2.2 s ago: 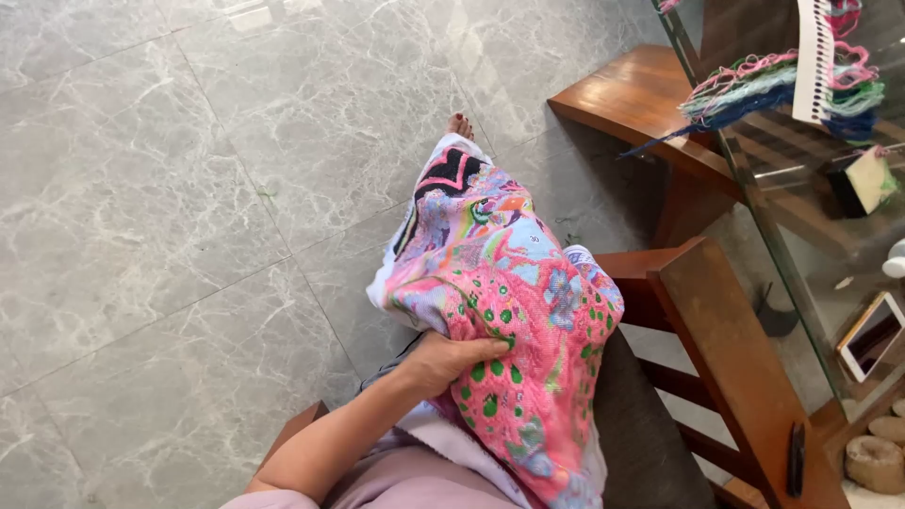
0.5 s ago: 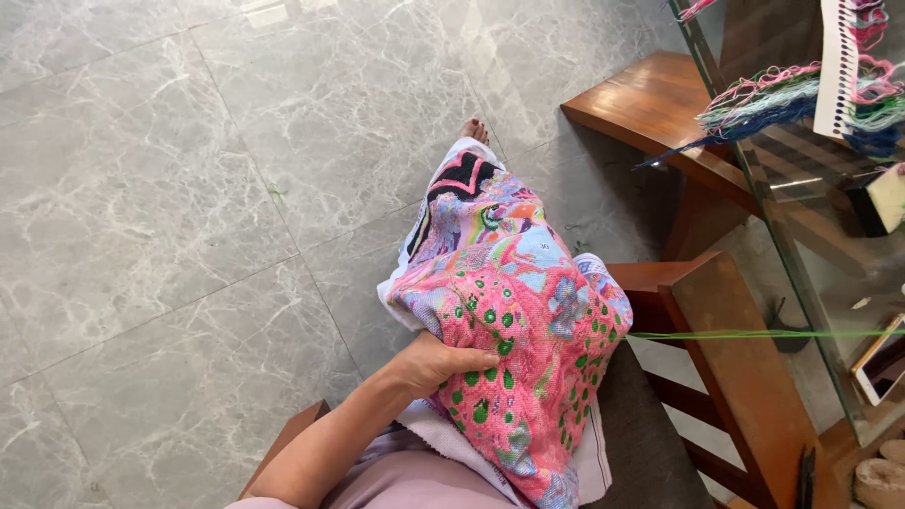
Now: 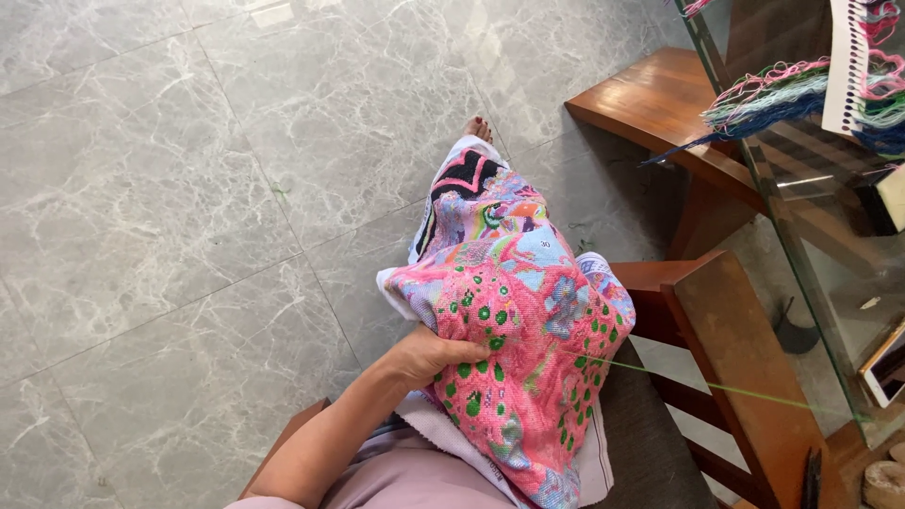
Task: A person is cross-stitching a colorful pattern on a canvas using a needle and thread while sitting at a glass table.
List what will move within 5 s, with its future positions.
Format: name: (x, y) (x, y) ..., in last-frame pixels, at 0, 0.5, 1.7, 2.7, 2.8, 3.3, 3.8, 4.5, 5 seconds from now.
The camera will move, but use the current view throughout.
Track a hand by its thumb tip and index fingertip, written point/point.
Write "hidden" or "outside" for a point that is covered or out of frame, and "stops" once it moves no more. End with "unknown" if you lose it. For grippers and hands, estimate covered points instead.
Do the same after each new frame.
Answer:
needle with green thread: hidden (757, 406) (516, 346) stops
left hand: (491, 356)/(493, 319) (491, 362)/(492, 326) (504, 346)/(509, 331) (504, 349)/(508, 328) (504, 350)/(506, 327) (507, 350)/(509, 331) (507, 348)/(507, 323) (506, 350)/(513, 333) (506, 351)/(511, 336)

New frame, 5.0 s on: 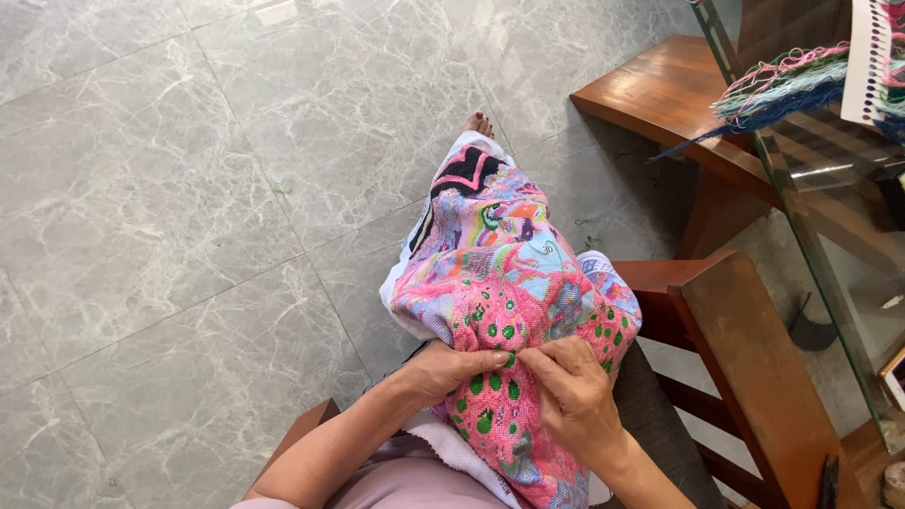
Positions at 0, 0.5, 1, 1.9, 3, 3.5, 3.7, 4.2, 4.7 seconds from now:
colorful cross-stitch canvas: (513, 296) (515, 297) (509, 305) (508, 318) (516, 327) (516, 326) (514, 327) (510, 316) (504, 310)
needle with green thread: (516, 353) (520, 356) (525, 367) (527, 387) hidden hidden hidden (538, 377) (523, 374)
left hand: (507, 358)/(514, 342) (510, 365)/(520, 339) (516, 381)/(527, 347) (527, 396)/(536, 371) (522, 395)/(530, 356) (522, 396)/(529, 355) (522, 396)/(528, 357) (520, 386)/(525, 362) (516, 382)/(521, 354)
right hand: (537, 363)/(524, 348) (536, 363)/(527, 351) (537, 368)/(534, 363) (530, 389)/(532, 366) unknown

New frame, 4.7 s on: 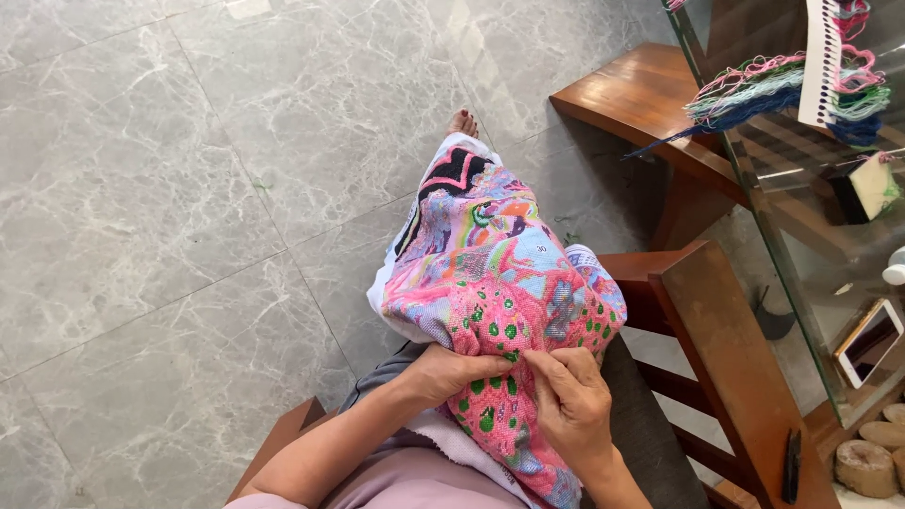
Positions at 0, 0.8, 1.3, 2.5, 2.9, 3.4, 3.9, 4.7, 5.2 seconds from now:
colorful cross-stitch canvas: (499, 296) (501, 297) (504, 296) (503, 292) (507, 293) (511, 293) (509, 295) (504, 317) (511, 320)
needle with green thread: (520, 355) (527, 360) (520, 357) (523, 351) (524, 351) (525, 351) (529, 355) (598, 439) hidden
left hand: (513, 363)/(515, 339) (513, 366)/(513, 346) (513, 366)/(516, 343) (514, 355)/(510, 335) (514, 355)/(521, 334) (515, 359)/(528, 343) (519, 358)/(525, 340) (521, 381)/(523, 346) (516, 381)/(518, 346)
right hand: (534, 365)/(529, 348) (544, 370)/(536, 354) (535, 369)/(529, 353) (537, 352)/(528, 347) (533, 353)/(528, 348) (533, 352)/(527, 348) (536, 353)/(539, 358) (590, 461)/(564, 447) unknown

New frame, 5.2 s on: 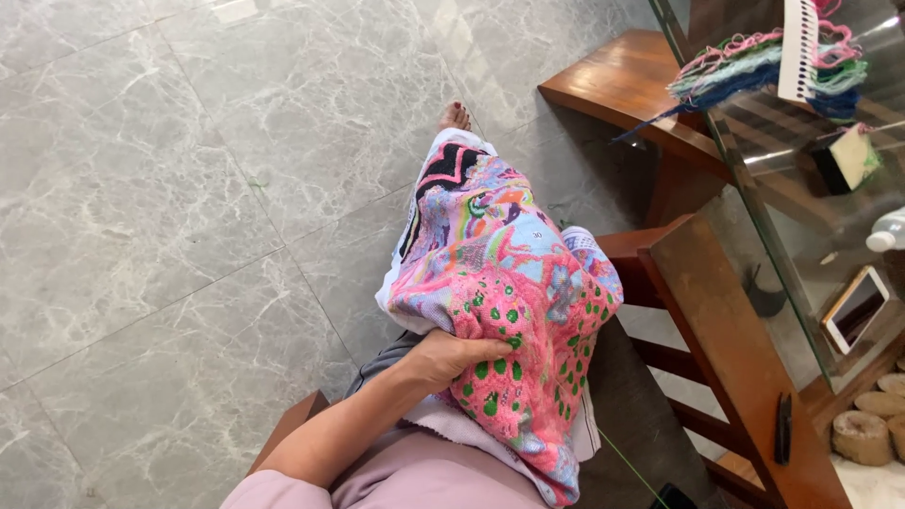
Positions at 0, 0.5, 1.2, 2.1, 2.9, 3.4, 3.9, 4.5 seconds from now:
colorful cross-stitch canvas: (503, 296) (504, 294) (498, 279) (494, 277) (497, 278) (503, 276) stops
left hand: (510, 354)/(511, 321) (509, 350)/(512, 314) (500, 338)/(505, 316) (499, 338)/(501, 322) (504, 339)/(502, 319) (504, 341)/(513, 319) (505, 343)/(522, 325) (509, 337)/(512, 317)

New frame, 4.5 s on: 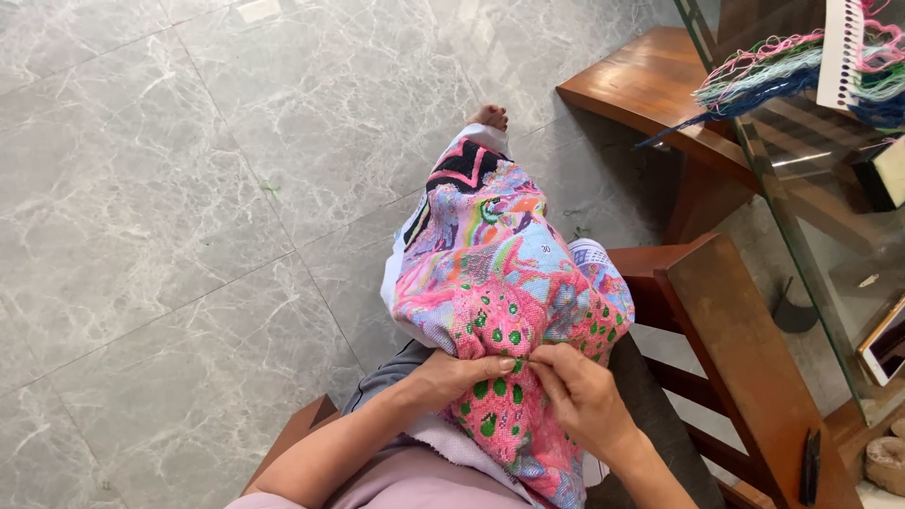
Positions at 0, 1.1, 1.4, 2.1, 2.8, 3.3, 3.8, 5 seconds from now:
colorful cross-stitch canvas: (511, 294) (515, 296) (508, 297) (510, 299) (503, 322) (509, 329) (510, 327) (498, 303)
left hand: (514, 363)/(520, 339) (519, 368)/(533, 348) (519, 366)/(527, 344) (523, 374)/(529, 351) (518, 387)/(526, 350) (518, 387)/(521, 351) (515, 385)/(519, 346) (511, 380)/(511, 369)

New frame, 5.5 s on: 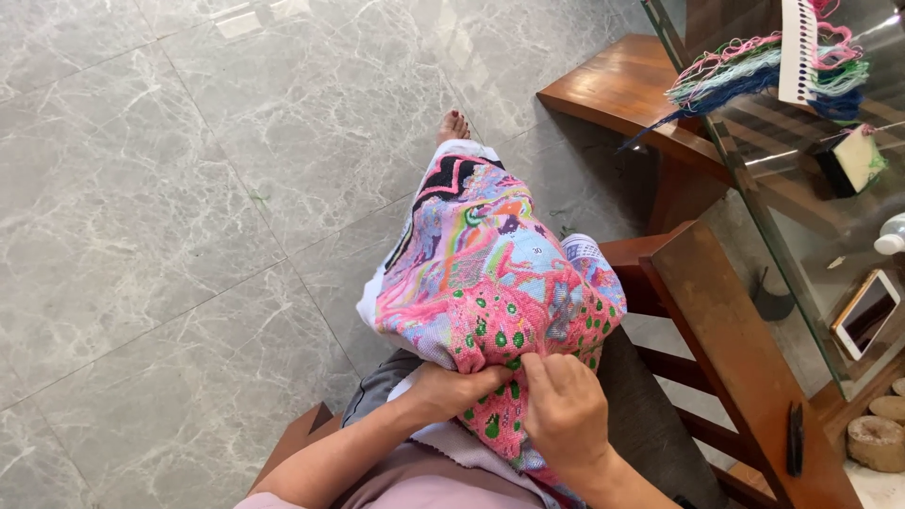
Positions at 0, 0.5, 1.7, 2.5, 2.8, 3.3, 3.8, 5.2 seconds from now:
needle with green thread: (520, 358) (518, 351) (515, 351) (523, 357) (505, 371) (579, 418) (644, 458) (516, 350)
left hand: (509, 370)/(493, 373) (506, 353)/(506, 344) (506, 355)/(516, 338) (518, 374)/(526, 342) (518, 377)/(509, 368) (514, 376)/(519, 340) (510, 368)/(514, 334) (505, 356)/(509, 327)
right hand: (537, 367)/(528, 354) (533, 355)/(525, 346) (524, 353)/(521, 347) (524, 362)/(524, 353) (508, 362)/(509, 365) unknown

